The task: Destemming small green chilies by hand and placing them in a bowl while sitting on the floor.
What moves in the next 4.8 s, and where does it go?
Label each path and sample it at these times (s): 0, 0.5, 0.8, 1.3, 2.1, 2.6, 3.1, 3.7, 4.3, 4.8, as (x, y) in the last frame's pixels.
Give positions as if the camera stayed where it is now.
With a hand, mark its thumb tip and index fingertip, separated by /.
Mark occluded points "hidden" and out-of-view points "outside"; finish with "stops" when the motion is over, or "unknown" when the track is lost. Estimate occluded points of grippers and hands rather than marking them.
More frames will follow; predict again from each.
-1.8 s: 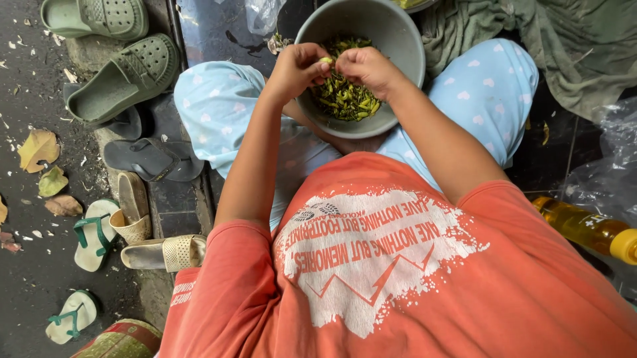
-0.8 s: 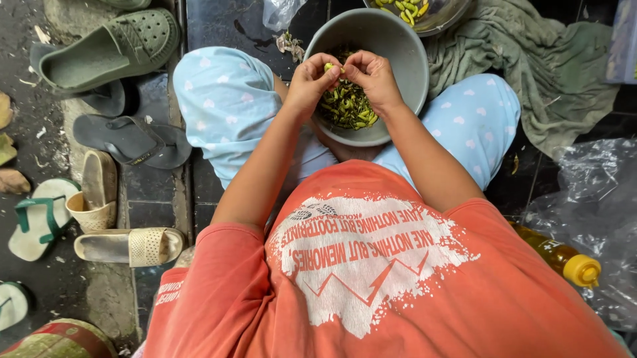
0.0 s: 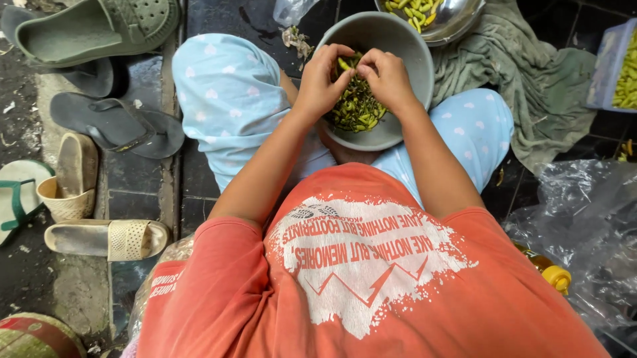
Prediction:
handful of small green chilies: (342, 65) (346, 74) (331, 57) (319, 54) (312, 48) (323, 42) (327, 29) (338, 52) (336, 70) (331, 70)
left hand: (351, 70)/(350, 60) (353, 77)/(355, 84) (331, 49)/(338, 62) (333, 50)/(334, 49) (323, 44)/(327, 41) (333, 42)/(336, 41) (338, 28)/(342, 30) (348, 51)/(349, 53) (350, 65)/(351, 66) (342, 62)/(342, 66)
right hand: (361, 67)/(361, 71) (362, 63)/(361, 75) (352, 66)/(352, 64) (353, 75)/(347, 69) (353, 58)/(353, 52) (367, 50)/(361, 44) (361, 54)/(350, 40) (360, 48)/(359, 40) (351, 74)/(354, 64) (361, 68)/(356, 70)

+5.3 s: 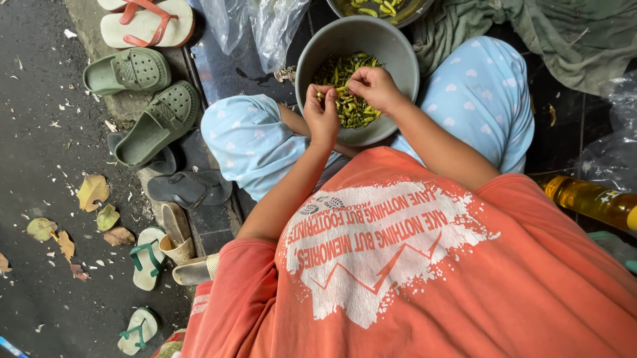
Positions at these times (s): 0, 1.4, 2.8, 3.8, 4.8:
handful of small green chilies: (320, 96) (304, 65) (304, 95) (295, 92) (301, 82)
left hand: (327, 88)/(330, 92) (310, 53)/(310, 65) (311, 82)/(309, 75) (294, 77)/(294, 73) (303, 63)/(307, 69)
right hand: (346, 82)/(348, 85) (316, 67)/(324, 61) (339, 65)/(339, 63) (326, 100)/(325, 93) (329, 111)/(324, 109)

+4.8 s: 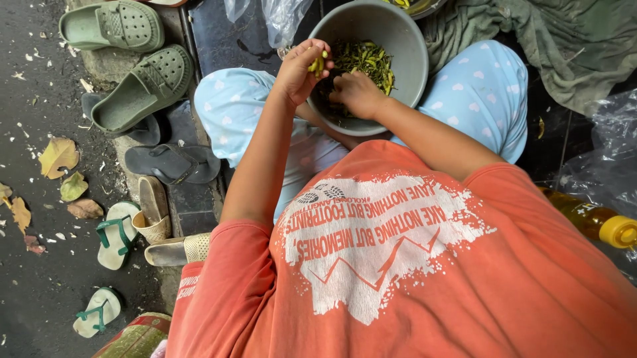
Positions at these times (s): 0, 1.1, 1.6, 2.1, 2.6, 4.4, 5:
handful of small green chilies: (317, 64) (316, 69) (343, 76) (293, 62) (333, 80) outside hidden
left hand: (322, 43)/(325, 51) (323, 49)/(330, 52) (358, 69)/(356, 65) (298, 52)/(301, 41) (340, 61)/(343, 61) outside outside
right hand: (337, 99)/(332, 97) (350, 97)/(353, 88) (363, 65)/(369, 61) (337, 67)/(337, 60) (351, 55)/(350, 54) (555, 118)/(545, 127) (453, 71)/(455, 49)

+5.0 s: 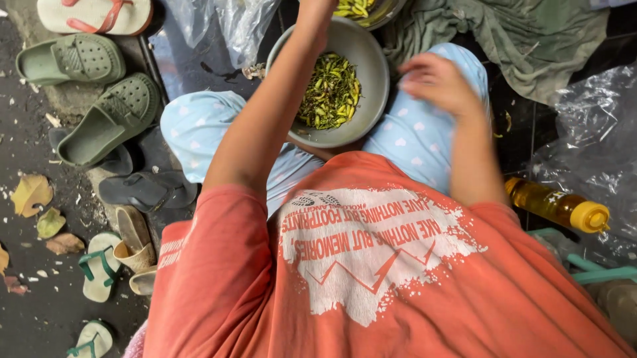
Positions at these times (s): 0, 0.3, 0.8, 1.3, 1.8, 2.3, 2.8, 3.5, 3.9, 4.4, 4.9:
handful of small green chilies: hidden hidden (309, 89) (289, 95) (300, 92) (304, 96) (290, 82) (311, 111) (293, 115) (295, 104) (303, 101)
left hand: outside (303, 92)/(310, 89) (317, 89)/(318, 86) (298, 92)/(298, 95) (313, 93)/(306, 85) (305, 87)/(304, 94) (289, 75)/(288, 78) (317, 105)/(319, 105) (293, 109)/(295, 101) (304, 94)/(301, 91) (305, 99)/(312, 93)
right hand: (405, 89)/(405, 68) (337, 73)/(338, 72) (316, 89)/(316, 85) (320, 95)/(317, 95) (319, 88)/(313, 85) (305, 94)/(314, 102) (305, 101)/(317, 110) (318, 114)/(318, 112) (312, 83)/(314, 81) (309, 89)/(308, 82) (310, 94)/(306, 85)

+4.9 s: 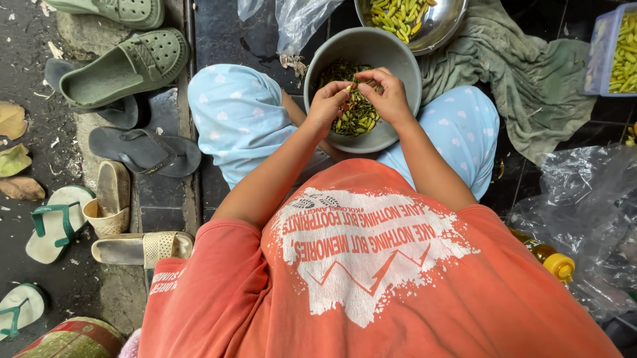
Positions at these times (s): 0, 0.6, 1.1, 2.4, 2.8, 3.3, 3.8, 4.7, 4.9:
handful of small green chilies: (344, 92) (336, 75) (320, 87) (331, 91) (351, 82) (345, 96) (309, 83) (311, 83) (311, 90)
left hand: (346, 90)/(354, 86) (354, 77)/(350, 76) (326, 75)/(324, 83) (344, 93)/(343, 85) (364, 83)/(360, 83) (348, 106)/(347, 99) (314, 78)/(323, 65) (320, 70)/(322, 66) (313, 80)/(321, 71)
right hand: (358, 85)/(356, 76) (353, 70)/(354, 73) (345, 81)/(344, 74) (357, 95)/(355, 85) (367, 86)/(369, 73) (356, 91)/(355, 94) (340, 79)/(339, 72) (340, 84)/(332, 74) (333, 92)/(330, 78)

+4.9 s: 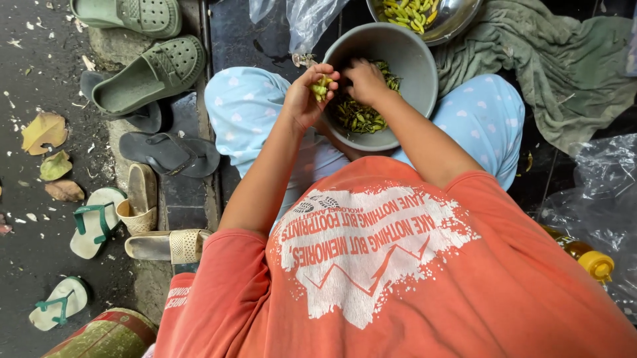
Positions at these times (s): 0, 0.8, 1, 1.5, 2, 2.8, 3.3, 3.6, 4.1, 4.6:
handful of small green chilies: (320, 88) (331, 98) (354, 107) (353, 112) (343, 122) (342, 112) (357, 92) (352, 102) (353, 93) (350, 82)
left hand: (322, 78)/(330, 69) (334, 84)/(337, 80) (367, 90)/(371, 87) (369, 110)/(370, 111) (358, 125)/(366, 126) (350, 92)/(351, 91) (376, 100)/(372, 97) (360, 98)/(370, 95) (368, 76)/(366, 81) (370, 83)/(367, 81)
right hand: (345, 89)/(342, 75) (352, 69)/(351, 66) (371, 83)/(374, 80) (364, 100)/(368, 103) (362, 71)/(356, 60) (378, 89)/(380, 82) (376, 84)/(377, 90) (371, 90)/(393, 96) (377, 75)/(378, 74) (369, 66)/(375, 66)

